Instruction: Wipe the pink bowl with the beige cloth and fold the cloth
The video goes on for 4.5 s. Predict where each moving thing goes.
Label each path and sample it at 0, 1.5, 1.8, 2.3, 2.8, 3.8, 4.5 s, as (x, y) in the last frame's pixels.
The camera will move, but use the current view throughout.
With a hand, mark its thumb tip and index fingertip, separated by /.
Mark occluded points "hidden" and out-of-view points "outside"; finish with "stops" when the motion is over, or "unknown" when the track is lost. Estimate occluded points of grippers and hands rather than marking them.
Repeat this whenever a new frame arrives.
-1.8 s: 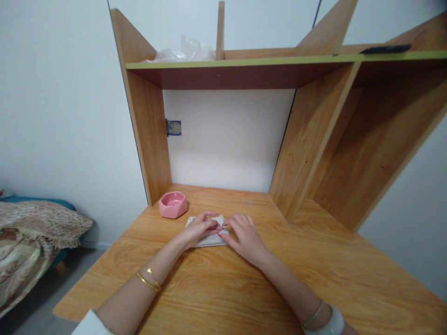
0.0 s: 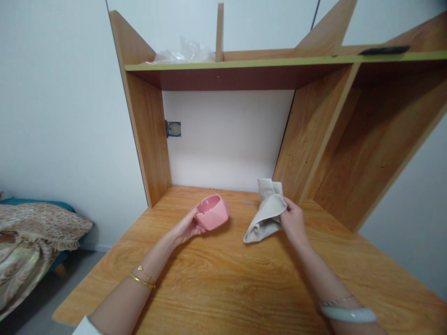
pink faceted bowl: (212, 212) (222, 222) (221, 222) (231, 236) (229, 233) (228, 222) (224, 222)
beige cloth: (267, 212) (243, 237) (240, 237) (246, 251) (243, 247) (241, 243) (237, 240)
left hand: (203, 209)/(208, 214) (220, 229)/(221, 205) (221, 229)/(221, 206) (224, 236)/(234, 215) (226, 229)/(223, 205) (227, 237)/(219, 206) (227, 235)/(218, 209)
right hand: (274, 202)/(270, 199) (237, 220)/(241, 203) (234, 223)/(239, 195) (239, 224)/(244, 201) (240, 224)/(241, 201) (237, 221)/(249, 202) (231, 234)/(241, 208)

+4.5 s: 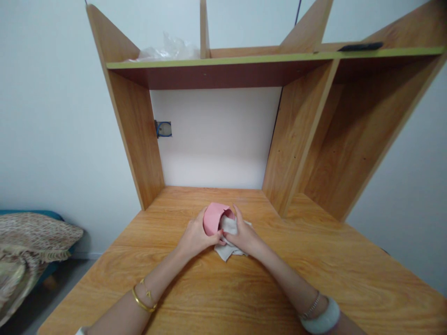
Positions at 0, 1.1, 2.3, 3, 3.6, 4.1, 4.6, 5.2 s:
pink faceted bowl: (217, 221) (221, 232) (222, 216) (222, 233) (225, 212) (222, 219) (221, 233) (224, 213)
beige cloth: (231, 237) (239, 241) (236, 244) (239, 245) (235, 246) (236, 250) (237, 253) (233, 254)
left hand: (221, 233)/(211, 208) (219, 240)/(216, 213) (228, 236)/(215, 207) (224, 241)/(216, 213) (230, 238)/(210, 202) (225, 239)/(213, 203) (220, 243)/(218, 212) (230, 237)/(209, 201)
right hand: (226, 232)/(234, 205) (233, 224)/(233, 196) (233, 216)/(249, 197) (233, 224)/(235, 195) (238, 215)/(243, 198) (233, 216)/(246, 197) (234, 225)/(232, 196) (237, 215)/(242, 197)

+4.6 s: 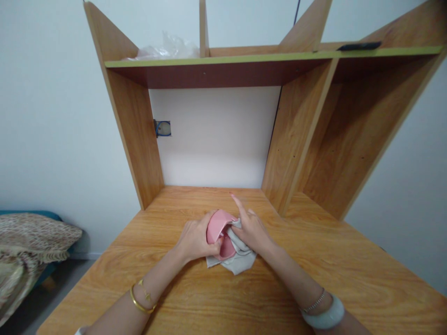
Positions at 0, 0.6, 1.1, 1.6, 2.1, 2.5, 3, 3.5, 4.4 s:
pink faceted bowl: (221, 232) (224, 212) (222, 222) (220, 234) (219, 218) (224, 211) (223, 219) (223, 230) (222, 213)
beige cloth: (237, 251) (233, 253) (234, 255) (236, 257) (233, 255) stops
left hand: (220, 242)/(218, 212) (230, 236)/(209, 200) (226, 239)/(212, 203) (219, 240)/(220, 214) (220, 227)/(204, 196) (230, 235)/(208, 201) (225, 240)/(215, 203) (222, 240)/(224, 210) (227, 233)/(214, 201)
right hand: (234, 224)/(232, 195) (237, 214)/(242, 196) (234, 217)/(245, 195) (231, 225)/(230, 196) (235, 219)/(239, 196) (235, 215)/(244, 195) (233, 217)/(247, 195) (234, 219)/(242, 192) (235, 217)/(245, 196)

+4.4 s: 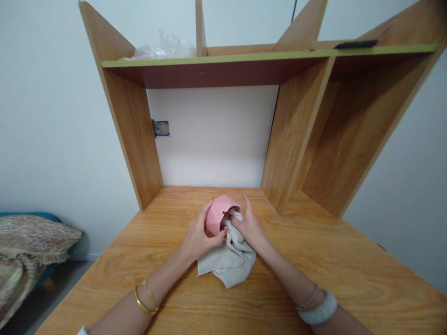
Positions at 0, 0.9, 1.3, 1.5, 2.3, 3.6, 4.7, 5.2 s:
pink faceted bowl: (221, 213) (210, 216) (205, 207) (207, 208) (234, 208) (262, 208) stops
beige cloth: (230, 257) (233, 248) (225, 261) (226, 261) (226, 261) (225, 257) (239, 234) (224, 230)
left hand: (225, 233)/(213, 201) (202, 211)/(198, 203) (195, 204)/(194, 203) (200, 206)/(196, 202) (224, 230)/(216, 206) (212, 219)/(209, 230) (222, 257)/(231, 245) (204, 244)/(212, 240)
right hand: (234, 216)/(244, 195) (236, 210)/(241, 199) (215, 233)/(214, 230) (229, 212)/(226, 214) (246, 208)/(238, 199) (238, 210)/(237, 210) (251, 195)/(250, 189) (246, 203)/(247, 201)

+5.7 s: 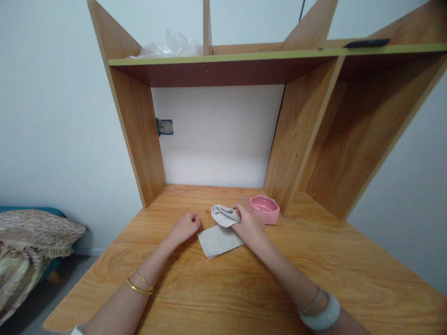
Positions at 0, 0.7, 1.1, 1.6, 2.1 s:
beige cloth: (222, 234) (221, 237) (246, 239) (269, 233) (273, 234)
left hand: (197, 224)/(198, 230) (193, 221)/(195, 227) (195, 223)/(197, 230) (198, 225)/(202, 229) (211, 237)/(214, 220)
right hand: (233, 221)/(230, 213) (239, 224)/(237, 217) (268, 234)/(260, 231) (277, 219)/(271, 216) (216, 247)/(223, 228)

